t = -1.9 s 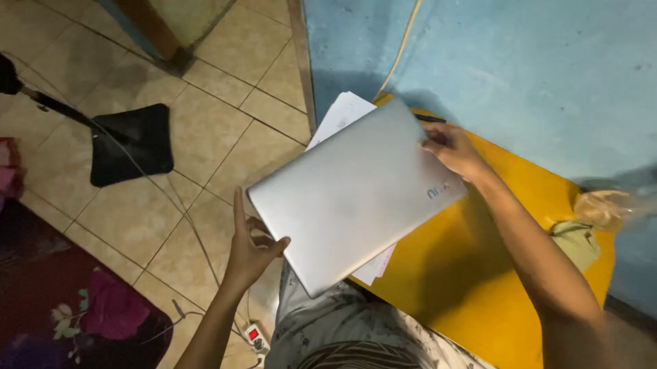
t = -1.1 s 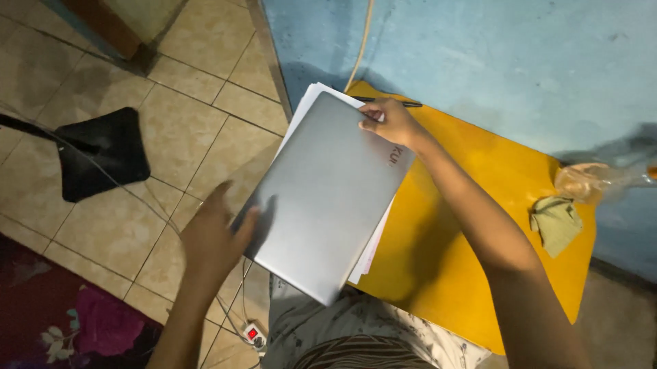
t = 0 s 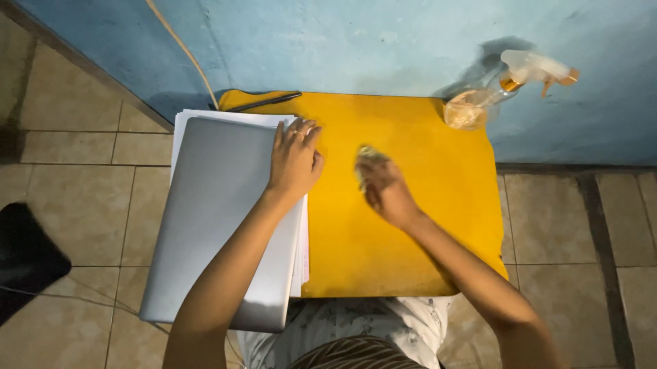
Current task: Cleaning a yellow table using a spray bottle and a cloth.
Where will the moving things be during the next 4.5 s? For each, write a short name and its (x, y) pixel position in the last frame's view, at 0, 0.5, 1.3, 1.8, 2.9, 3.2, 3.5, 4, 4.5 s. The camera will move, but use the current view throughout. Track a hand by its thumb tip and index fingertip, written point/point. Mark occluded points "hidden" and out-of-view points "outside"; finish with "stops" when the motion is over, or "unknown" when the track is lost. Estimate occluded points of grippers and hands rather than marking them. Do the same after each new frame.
pale green cloth: (370, 168) (342, 119) (352, 119) (352, 147) (408, 147) (411, 155) (415, 161) (387, 151) (318, 139)
clear spray bottle: (488, 98) (488, 98) (488, 98) (488, 98) (488, 98) (488, 98) (486, 111) (500, 142) (444, 246)
left hand: (316, 154)/(318, 130) (307, 148)/(304, 124) (306, 148)/(304, 129) (307, 147)/(306, 130) (344, 150)/(346, 127) (404, 163)/(386, 134) (401, 172)/(392, 145) (368, 154)/(364, 146) (303, 147)/(294, 142)
right hand: (373, 187)/(361, 167) (332, 129)/(333, 98) (347, 132)/(344, 102) (347, 164)/(348, 131) (451, 131)/(484, 116) (481, 93)/(558, 106) (482, 91)/(555, 97) (511, 126)/(574, 97) (430, 194)/(413, 195)

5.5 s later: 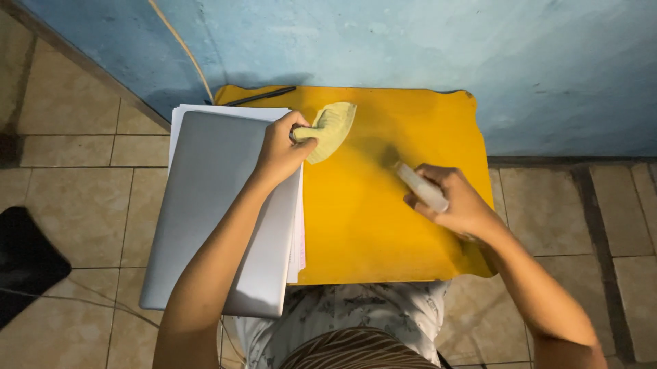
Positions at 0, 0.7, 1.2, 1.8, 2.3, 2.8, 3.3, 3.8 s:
pale green cloth: (328, 130) (332, 128) (327, 125) (329, 126) (327, 127) (339, 138) (353, 143) (361, 144)
clear spray bottle: (448, 207) (490, 222) (469, 187) (476, 234) (472, 193) (475, 143) (471, 115) (469, 118)
left hand: (314, 139)/(306, 134) (317, 136)/(309, 128) (310, 133)/(304, 128) (314, 134)/(306, 129) (312, 134)/(304, 130) (333, 139)/(327, 127) (344, 145)/(340, 133) (351, 145)/(347, 132)
right hand: (414, 202)/(409, 186) (464, 221)/(460, 200) (437, 180)/(437, 164) (447, 236)/(441, 218) (433, 177)/(435, 169) (473, 104)/(485, 78) (476, 76)/(494, 65) (458, 98)/(502, 59)

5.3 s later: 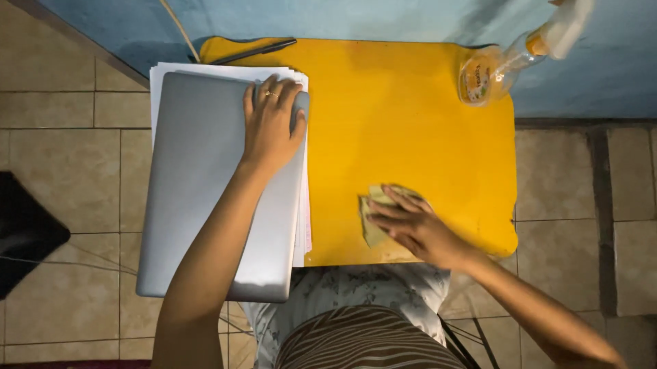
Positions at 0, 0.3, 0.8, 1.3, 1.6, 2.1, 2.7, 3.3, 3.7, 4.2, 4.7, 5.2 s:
pale green cloth: (386, 213) (442, 147) (352, 107) (373, 93) (401, 88) (350, 71) (361, 134) (389, 76) (407, 116) (414, 124) (506, 151) (505, 128)
clear spray bottle: (503, 68) (503, 68) (503, 68) (503, 68) (503, 68) (503, 68) (503, 68) (503, 68) (503, 68) (503, 68) (514, 69) (473, 75)
left hand: (300, 113)/(298, 87) (299, 112)/(298, 86) (297, 114)/(295, 89) (297, 114)/(294, 88) (298, 113)/(295, 88) (297, 114)/(294, 87) (299, 111)/(296, 85) (298, 114)/(297, 86) (301, 111)/(300, 84) (316, 109)/(313, 81) (546, 79)/outside (510, 79)/(516, 24)
right hand: (386, 237)/(369, 220) (440, 168)/(427, 140) (339, 130)/(325, 99) (357, 117)/(354, 79) (381, 109)/(385, 72) (333, 97)/(325, 57) (350, 163)/(336, 132) (362, 94)/(371, 58) (386, 140)/(390, 106) (395, 145)/(393, 112) (478, 163)/(496, 130) (478, 139)/(499, 107)

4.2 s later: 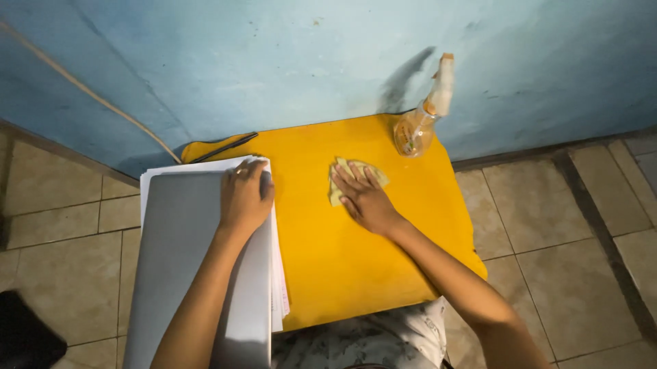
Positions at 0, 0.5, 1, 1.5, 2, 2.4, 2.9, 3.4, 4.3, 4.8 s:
pale green cloth: (355, 179) (439, 188) (436, 169) (410, 174) (422, 149) (422, 169) (406, 149) (434, 164) (376, 157) (349, 203)
clear spray bottle: (421, 124) (430, 123) (397, 133) (344, 194) (342, 205) (338, 220) (335, 220) (337, 234) (192, 227) (202, 231)
left hand: (270, 183)/(264, 162) (451, 126)/(419, 76) (417, 133)/(407, 95) (366, 194)/(374, 155) (370, 195)/(355, 156) (372, 214)/(365, 188) (369, 212)/(362, 191) (370, 231)/(367, 194) (245, 212)/(217, 189) (243, 218)/(227, 199)
right hand: (344, 199)/(336, 173) (420, 201)/(426, 172) (417, 182)/(425, 153) (399, 194)/(396, 163) (403, 164)/(403, 137) (407, 186)/(403, 159) (389, 166)/(390, 138) (417, 176)/(417, 152) (363, 174)/(359, 149) (341, 227)/(329, 201)

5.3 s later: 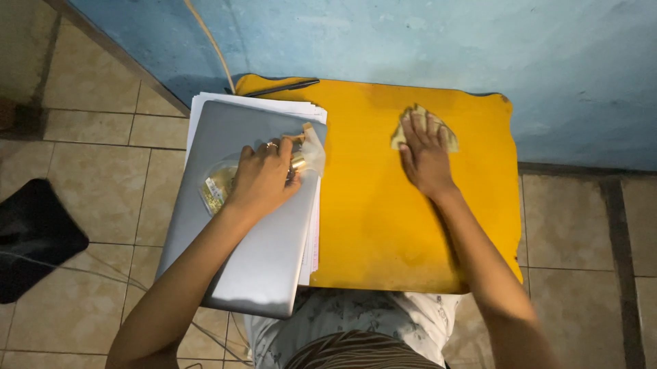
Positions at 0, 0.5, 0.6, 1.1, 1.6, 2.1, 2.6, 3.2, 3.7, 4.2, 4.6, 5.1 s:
pale green cloth: (423, 130) (395, 169) (396, 168) (416, 156) (387, 138) (310, 131) (376, 142) (360, 113) (381, 161) (379, 104) (451, 116) (384, 182)
clear spray bottle: (251, 176) (254, 180) (271, 182) (322, 188) (259, 185) (218, 182) (219, 183) (225, 186) stops
left hand: (295, 172)/(286, 147) (300, 172)/(290, 152) (314, 176)/(309, 156) (364, 201)/(365, 191) (313, 178)/(309, 162) (264, 164)/(245, 148) (271, 167)/(252, 152) (324, 174)/(312, 123) (342, 160)/(335, 124) stops
right hand: (402, 146)/(407, 117) (378, 190)/(372, 161) (380, 189)/(374, 160) (426, 156)/(418, 158) (396, 137)/(389, 135) (312, 152)/(295, 133) (371, 167)/(359, 146) (349, 131)/(339, 108) (370, 182)/(361, 153) (362, 121)/(362, 91) (434, 127)/(438, 100) (378, 208)/(363, 182)

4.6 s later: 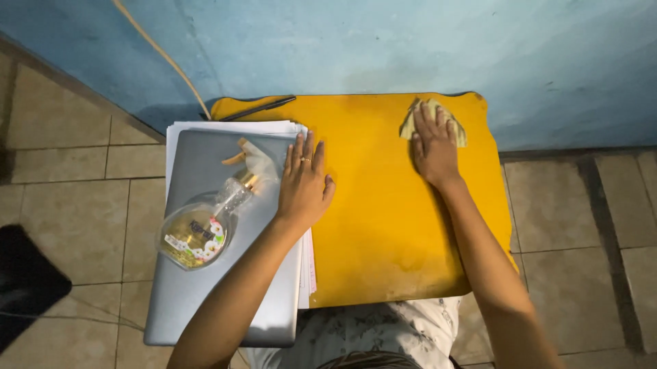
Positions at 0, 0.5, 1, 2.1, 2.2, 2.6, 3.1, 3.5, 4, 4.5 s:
pale green cloth: (431, 123) (373, 195) (379, 121) (404, 118) (417, 117) (445, 121) (350, 168) (436, 124) (405, 139) (395, 135)
left hand: (326, 177)/(318, 142) (329, 179)/(318, 143) (329, 176)/(318, 143) (328, 178)/(318, 145) (328, 178)/(318, 145) (326, 179)/(318, 146) (329, 185)/(319, 147) (330, 181)/(323, 146) (331, 181)/(323, 145) (340, 180)/(320, 141)
right hand: (416, 135)/(417, 108) (369, 221)/(352, 197) (365, 143)/(353, 110) (383, 131)/(387, 98) (396, 128)/(403, 96) (425, 128)/(440, 100) (338, 193)/(325, 173) (416, 135)/(423, 107) (387, 155)/(390, 125) (384, 149)/(382, 121)

